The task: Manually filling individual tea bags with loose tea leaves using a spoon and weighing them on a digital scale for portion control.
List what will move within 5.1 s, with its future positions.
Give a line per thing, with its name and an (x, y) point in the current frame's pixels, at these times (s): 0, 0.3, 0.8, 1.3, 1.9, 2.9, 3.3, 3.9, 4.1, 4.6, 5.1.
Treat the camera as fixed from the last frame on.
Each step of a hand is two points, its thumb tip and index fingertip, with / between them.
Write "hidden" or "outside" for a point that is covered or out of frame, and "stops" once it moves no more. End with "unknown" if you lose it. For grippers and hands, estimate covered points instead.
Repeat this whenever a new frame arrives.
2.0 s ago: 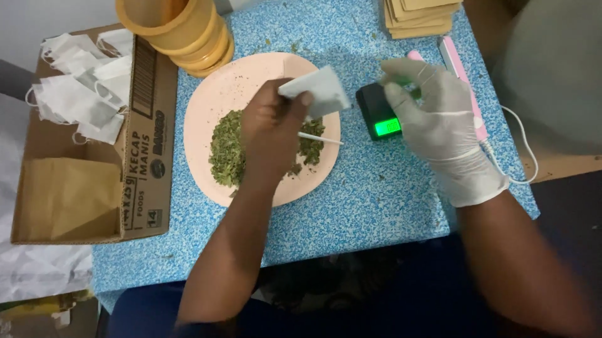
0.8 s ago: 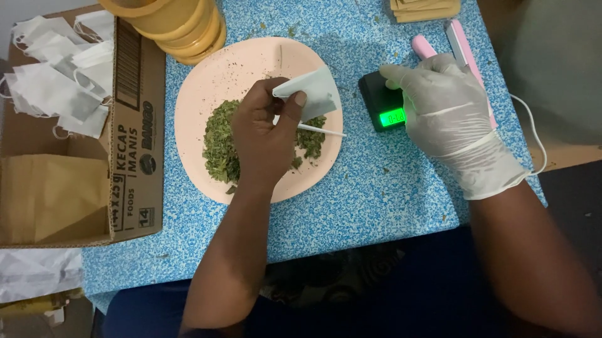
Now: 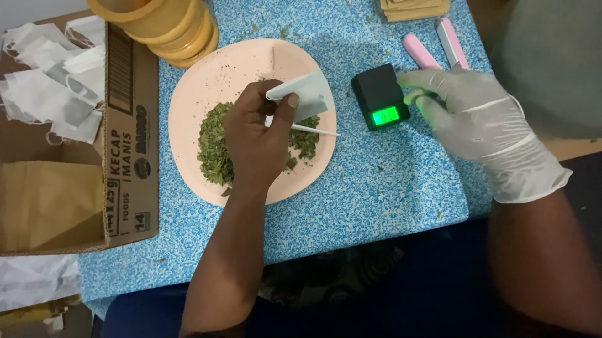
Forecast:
white tea bag: (302, 95) (303, 95) (303, 96) (315, 101) (325, 91) (380, 80) stops
left hand: (292, 97)/(291, 90) (294, 97)/(291, 88) (295, 98)/(291, 88) (302, 105)/(297, 92) (317, 112)/(302, 82) (303, 103)/(286, 70) stops
right hand: (424, 96)/(400, 77) (418, 101)/(397, 84) (415, 102)/(395, 82) (398, 90)/(388, 60) (352, 112)/(346, 71) (406, 75)/(407, 44) (410, 47)/(426, 36) (409, 46)/(431, 31) (410, 45)/(431, 32) (411, 46)/(428, 36) (411, 47)/(425, 37)

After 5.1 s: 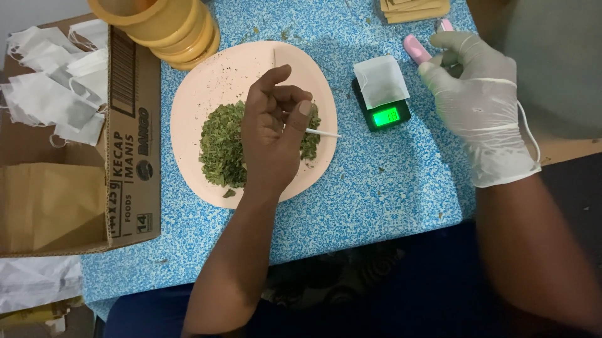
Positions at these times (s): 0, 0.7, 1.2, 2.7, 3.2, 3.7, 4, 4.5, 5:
white tea bag: (381, 82) (381, 82) (381, 81) (162, 118) (177, 131) (197, 140) (202, 144) stops
white plastic spoon: (311, 131) (311, 131) (311, 131) (267, 128) (267, 117) (259, 95) (242, 100) (238, 97) (243, 94)
left hand: (304, 104)/(287, 73) (306, 105)/(289, 73) (305, 104)/(290, 72) (149, 114)/(153, 122) (168, 123)/(163, 138) (192, 131)/(185, 146) (198, 134)/(196, 146) (203, 136)/(196, 149) (199, 134)/(191, 150)
right hand: (412, 48)/(426, 38) (406, 71)/(410, 43) (405, 74)/(406, 50) (285, 131)/(292, 120) (283, 116)/(289, 112) (283, 91)/(286, 80) (265, 96)/(264, 86) (261, 95)/(262, 84) (265, 88)/(266, 84)

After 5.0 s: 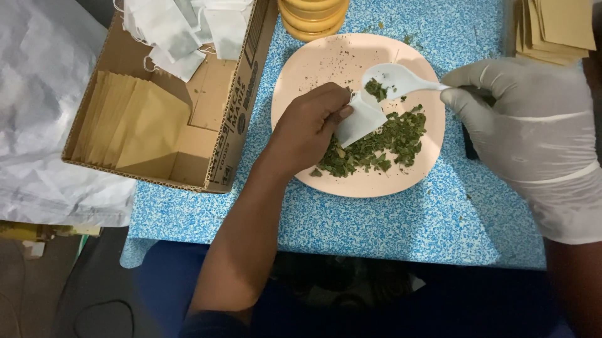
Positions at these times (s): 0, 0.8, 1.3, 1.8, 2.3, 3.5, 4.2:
white tea bag: (358, 119) (345, 91) (340, 84) (361, 94) (373, 100) (367, 101) (367, 102)
white plastic spoon: (415, 84) (411, 92) (393, 108) hidden hidden (444, 116) (444, 116)
left hand: (346, 107)/(332, 120) (327, 83)/(324, 97) (322, 81)/(325, 77) (343, 87)/(333, 107) (342, 90)/(349, 80) (365, 112)/(358, 70) (368, 112)/(355, 72)
right hand: (444, 86)/(441, 82) (433, 101)/(430, 94) (407, 118)/(426, 119) (380, 112)/(378, 93) (394, 105)/(390, 102) (512, 107)/(508, 84) (548, 140)/(514, 96)

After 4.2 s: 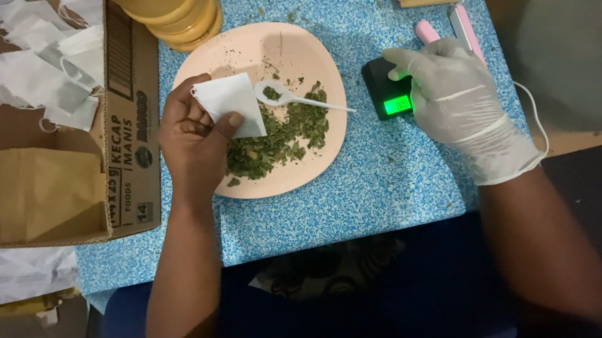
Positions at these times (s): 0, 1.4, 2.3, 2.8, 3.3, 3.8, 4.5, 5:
white tea bag: (231, 105) (233, 106) (232, 106) (266, 95) (374, 50) (402, 46) (401, 58) (400, 65)
left hand: (237, 114)/(204, 80) (237, 115)/(205, 82) (237, 115)/(205, 81) (272, 112)/(245, 69) (376, 65)/(348, 21) (374, 50)/(351, 15) (297, 66)/(269, 26) (279, 72)/(250, 35)
right hand: (435, 83)/(389, 49) (456, 82)/(426, 61) (441, 95)/(414, 75) (417, 94)/(407, 54) (405, 90)/(411, 43) (422, 74)/(436, 31) (425, 73)/(430, 32) (435, 70)/(435, 39)

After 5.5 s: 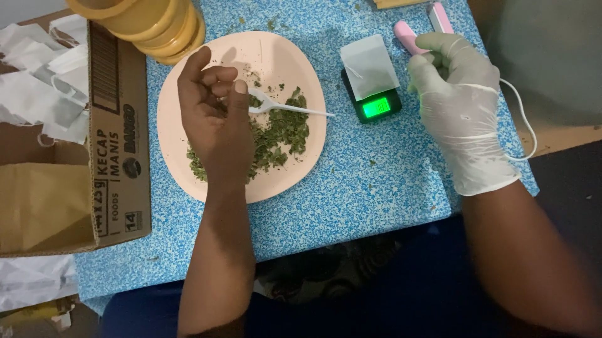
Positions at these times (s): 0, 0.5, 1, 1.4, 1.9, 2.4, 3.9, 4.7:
white tea bag: (370, 68) (370, 68) (370, 68) (370, 68) (370, 68) (370, 68) (368, 59) (191, 93)
left hand: (235, 84)/(207, 55) (248, 88)/(220, 56) (248, 87)/(223, 56) (248, 86)/(222, 57) (248, 88)/(220, 57) (247, 87)/(220, 57) (247, 88)/(221, 56) (184, 103)/(181, 80)
right hand: (422, 61)/(411, 44) (420, 61)/(410, 44) (413, 50)/(408, 45) (421, 59)/(411, 45) (423, 61)/(412, 45) (421, 59)/(411, 46) (412, 62)/(400, 35) (277, 99)/(275, 76)

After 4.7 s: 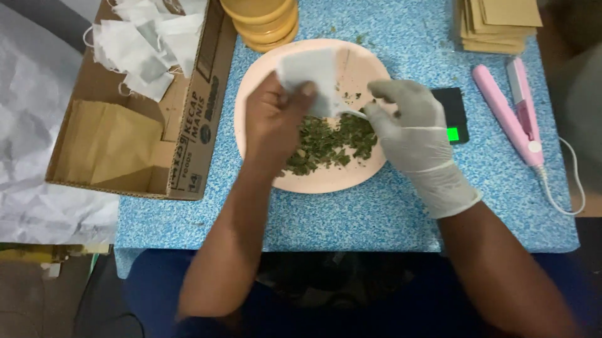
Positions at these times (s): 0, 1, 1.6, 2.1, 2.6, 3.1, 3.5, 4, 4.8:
white tea bag: (309, 81) (291, 107) (305, 121) (304, 121) (307, 123) (307, 124) (308, 120) (282, 92) (305, 111)
white plastic spoon: (352, 112) (361, 90) (358, 87) (353, 84) (353, 84) (353, 84) (355, 83) (343, 107) hidden
left hand: (304, 87)/(304, 67) (276, 102)/(266, 117) (291, 114)/(275, 127) (290, 114)/(273, 129) (291, 114)/(276, 130) (293, 114)/(277, 130) (293, 114)/(277, 128) (262, 91)/(274, 93) (295, 101)/(298, 78)
right hand: (369, 105)/(374, 85) (366, 89)/(368, 81) (370, 81)/(371, 75) (362, 77)/(369, 68) (365, 76)/(366, 71) (360, 83)/(362, 73) (367, 83)/(360, 77) (350, 110)/(353, 104) (317, 114)/(325, 100)

